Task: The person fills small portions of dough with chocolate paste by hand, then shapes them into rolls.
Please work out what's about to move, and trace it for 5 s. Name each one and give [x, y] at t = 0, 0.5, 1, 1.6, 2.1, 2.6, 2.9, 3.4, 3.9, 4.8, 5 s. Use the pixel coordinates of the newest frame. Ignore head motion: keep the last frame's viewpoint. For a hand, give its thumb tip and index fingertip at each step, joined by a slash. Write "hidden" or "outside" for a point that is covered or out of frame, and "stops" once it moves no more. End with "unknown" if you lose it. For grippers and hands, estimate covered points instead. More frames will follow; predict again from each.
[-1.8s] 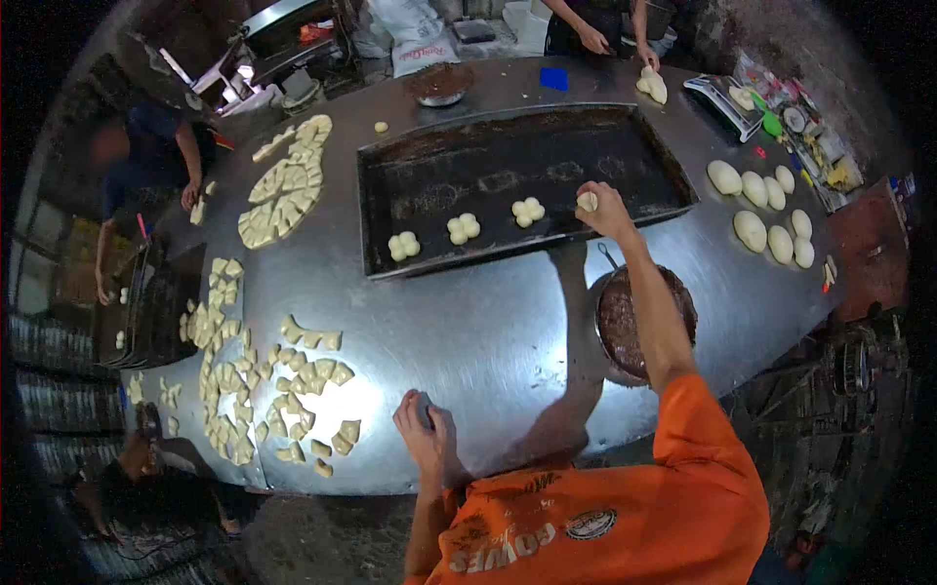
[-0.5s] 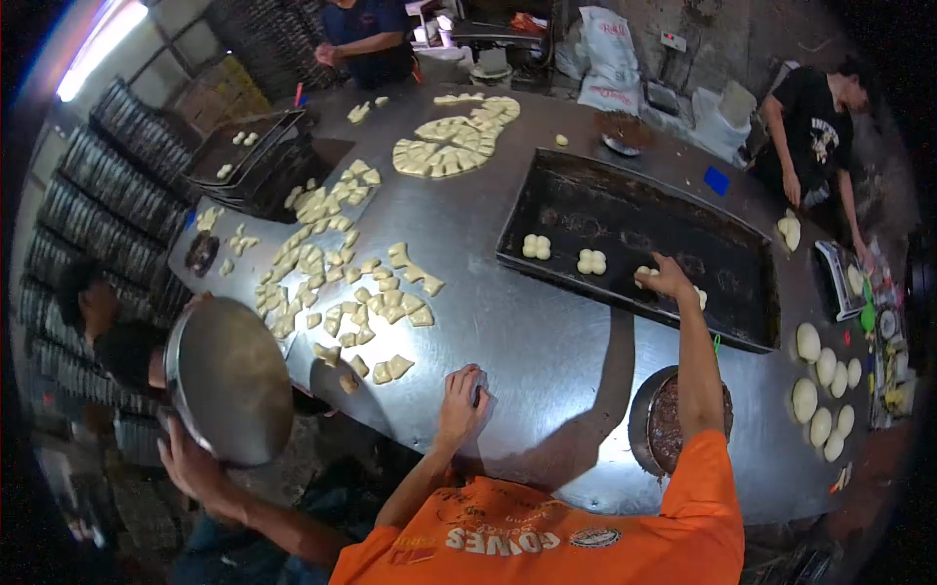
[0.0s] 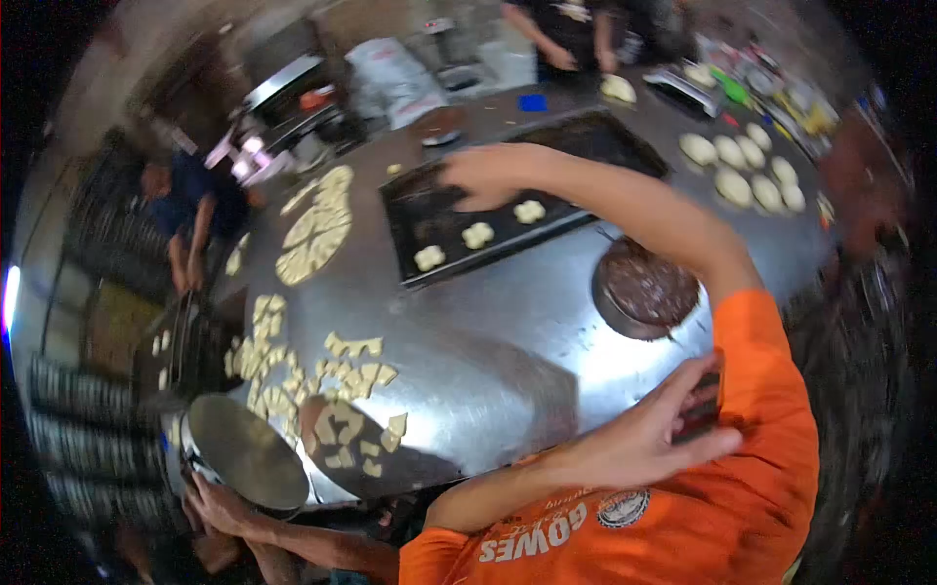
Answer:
small dough portion: hidden hidden hidden hidden [395, 423] [417, 455] hidden hidden hidden [473, 361] [473, 361]
small dough portion: hidden hidden hidden hidden hidden [442, 412] hidden hidden hidden [476, 338] [476, 338]
left hand: [725, 437]/[725, 358] [666, 499]/[689, 450] [661, 494]/[691, 458] [579, 564]/[639, 504] [393, 434]/[381, 422] [417, 460]/[409, 456] [435, 396]/[426, 400] [463, 418]/[448, 415] [423, 424]/[412, 426] [381, 357]/[371, 359] [403, 367]/[398, 374]
right hand: [467, 210]/[457, 191] [377, 308]/[354, 290] [373, 264]/[360, 240] [274, 336]/[264, 312] [425, 401]/[414, 397] [454, 417]/[447, 404] [484, 392]/[485, 383] [502, 407]/[497, 402] [515, 375]/[514, 371] [503, 353]/[497, 342] [490, 381]/[485, 368]

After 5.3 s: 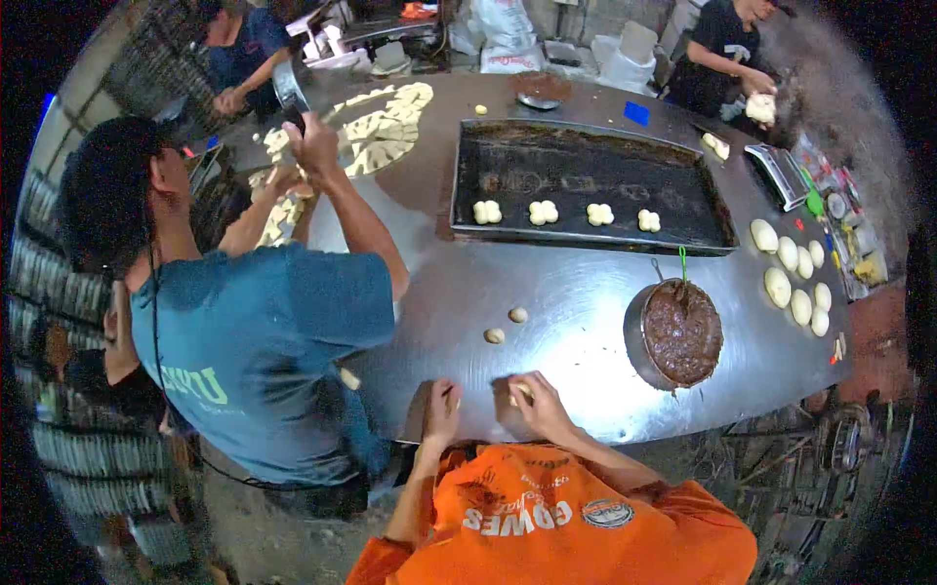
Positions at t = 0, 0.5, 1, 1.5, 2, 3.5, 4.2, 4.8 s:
small dough portion: [495, 335] [495, 335] [495, 335] [495, 335] [492, 335] [659, 333] [631, 357] [542, 351]
small dough portion: [448, 395] hidden hidden hidden hidden [409, 332] stops
small dough portion: [518, 390] hidden hidden hidden [454, 334] stops
left hand: [461, 391]/[455, 386] [456, 406]/[452, 396] [442, 377]/[436, 371] [457, 390]/[452, 384] [450, 302]/[450, 285] [574, 360]/[574, 350] [615, 364]/[620, 342] [511, 353]/[516, 322]
right hand: [513, 392]/[517, 380] [519, 414]/[516, 404] [526, 373]/[524, 363] [524, 382]/[527, 374] [480, 362]/[480, 351] [661, 338]/[662, 329] [651, 349]/[638, 341] [561, 369]/[553, 354]

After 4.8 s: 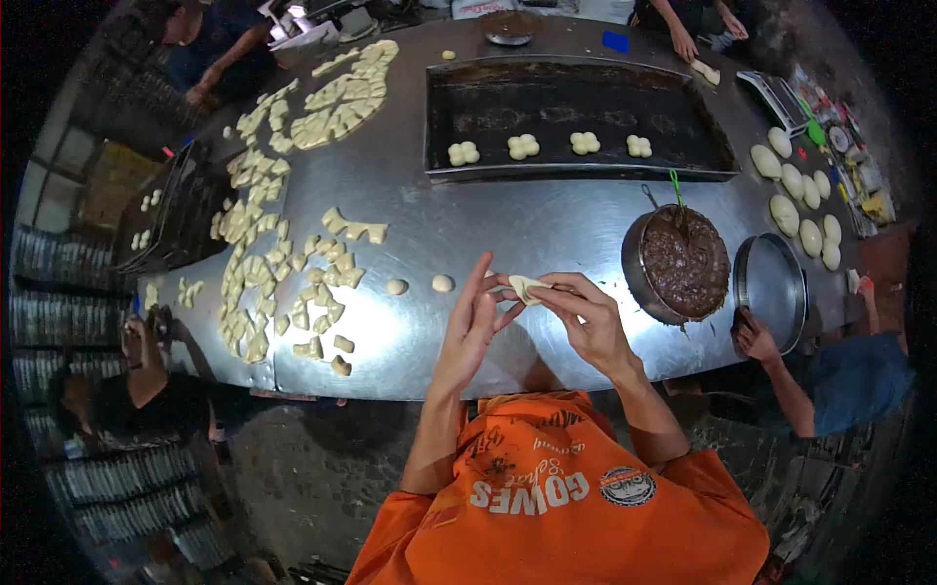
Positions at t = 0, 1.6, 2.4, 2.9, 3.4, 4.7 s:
small dough portion: [526, 288] hidden hidden [500, 280] stops
small dough portion: [494, 266] [494, 266] [486, 281] [462, 278] [542, 292] [595, 297]
left hand: [486, 292]/[492, 258] [425, 319]/[418, 305] [484, 279]/[479, 263] [450, 285]/[457, 273] [532, 296]/[529, 289] [581, 287]/[578, 256]
right hand: [547, 306]/[536, 290] [512, 315]/[508, 306] [522, 300]/[525, 289] [499, 275]/[494, 256] [558, 293]/[545, 281] [616, 289]/[603, 280]

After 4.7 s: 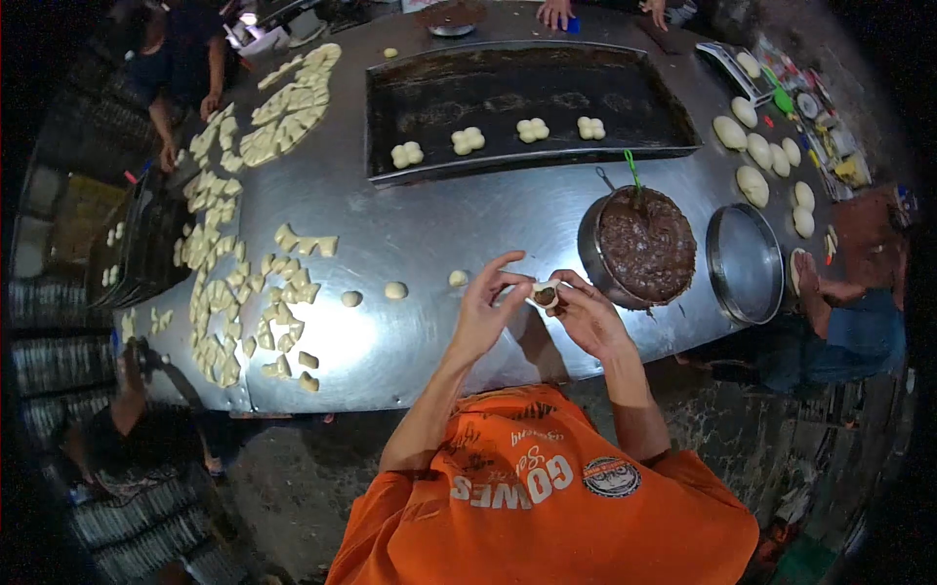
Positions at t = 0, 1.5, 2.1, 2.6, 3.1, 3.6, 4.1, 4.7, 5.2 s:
small dough portion: [458, 278] [458, 278] [458, 278] [458, 278] [458, 278] [459, 302] [460, 303] [457, 301] [446, 288]
small dough portion: [545, 295] [446, 311] [461, 325] hidden hidden hidden [501, 306] [480, 293] [464, 277]
left hand: [528, 287]/[524, 255] [431, 316]/[434, 297] [381, 340]/[360, 318] [361, 363]/[346, 348] [431, 276]/[431, 262] [463, 311]/[458, 283] [462, 314]/[453, 290] [461, 316]/[450, 291] [422, 304]/[416, 278]
right hand: [567, 285]/[553, 277] [452, 319]/[448, 302] [471, 346]/[463, 338] [454, 338]/[449, 332] [466, 335]/[458, 321] [484, 318]/[479, 307] [493, 323]/[486, 302] [476, 309]/[467, 285] [458, 297]/[448, 268]

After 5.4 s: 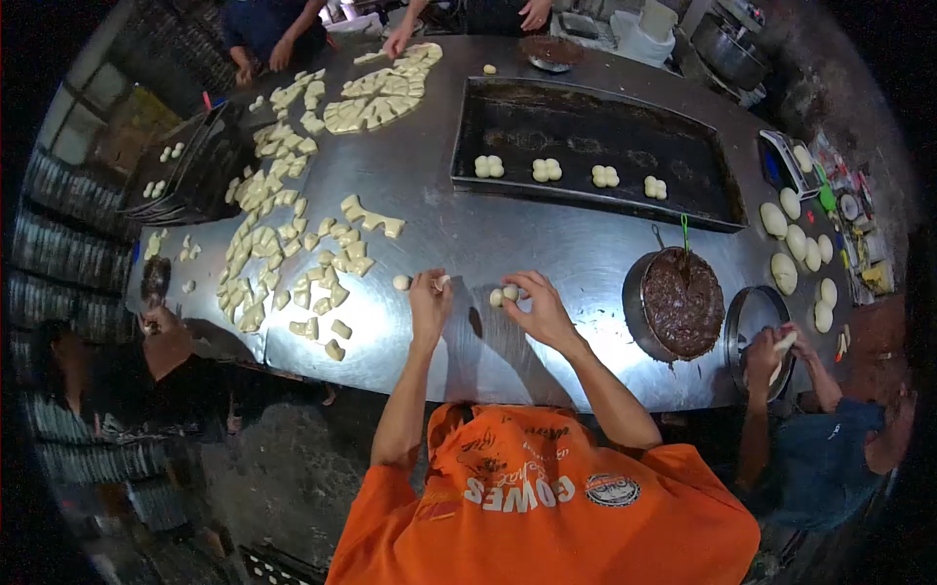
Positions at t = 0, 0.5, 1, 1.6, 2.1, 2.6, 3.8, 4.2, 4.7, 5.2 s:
small dough portion: [442, 281] [531, 298] [653, 304] [658, 312] [655, 312] [589, 318] [457, 332] [461, 340] hidden hidden
left hand: [452, 286]/[446, 271] [524, 301]/[521, 293] [584, 337]/[581, 312] [595, 331]/[598, 313] [583, 324]/[586, 307] [575, 304]/[577, 285] [461, 336]/[457, 318] [397, 356]/[381, 337] [384, 350]/[373, 334] [381, 306]/[371, 288]
right hand: [505, 307]/[509, 276] [543, 303]/[535, 286] [651, 313]/[653, 304] [665, 312]/[663, 306] [658, 311]/[656, 307] [610, 316]/[600, 306] [470, 328]/[467, 318] [475, 360]/[473, 351] [449, 345]/[450, 336] [468, 350]/[463, 343]

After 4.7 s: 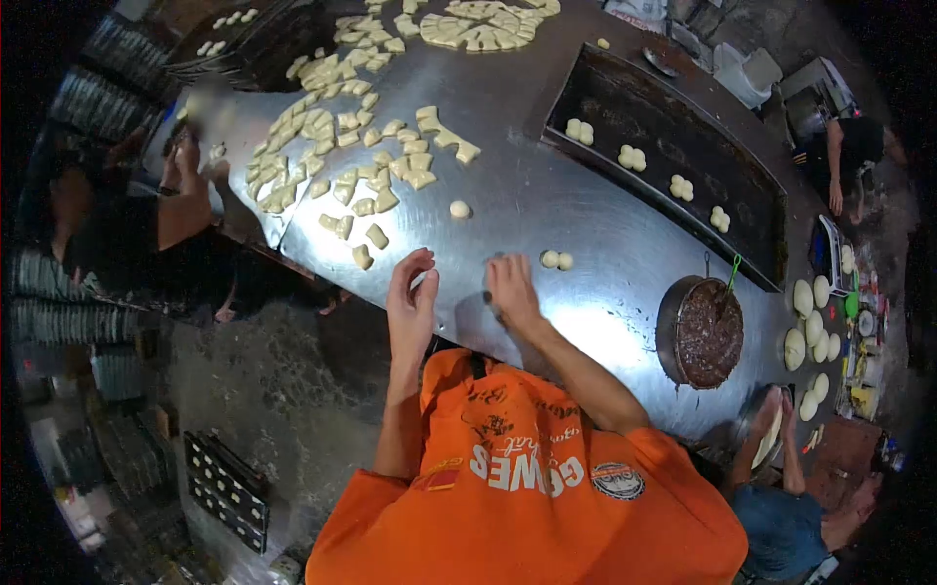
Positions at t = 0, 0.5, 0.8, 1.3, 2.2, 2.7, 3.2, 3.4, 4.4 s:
small dough portion: [460, 209] [460, 209] [460, 220] [479, 226] [659, 330] [676, 340] [627, 326] [618, 302] [570, 291]
left hand: [436, 274]/[427, 252] [447, 226]/[440, 204] [464, 227]/[470, 205] [483, 225]/[482, 219] [628, 332]/[632, 320] [621, 315]/[624, 305] [639, 309]/[645, 284] [609, 263]/[620, 245] [573, 289]/[579, 277]
right hand: [488, 290]/[492, 282] [504, 301]/[502, 293] [512, 302]/[511, 291] [557, 291]/[569, 273] [675, 339]/[675, 327] [686, 341]/[686, 335] [659, 332]/[652, 319] [644, 323]/[647, 302] [589, 299]/[597, 286]

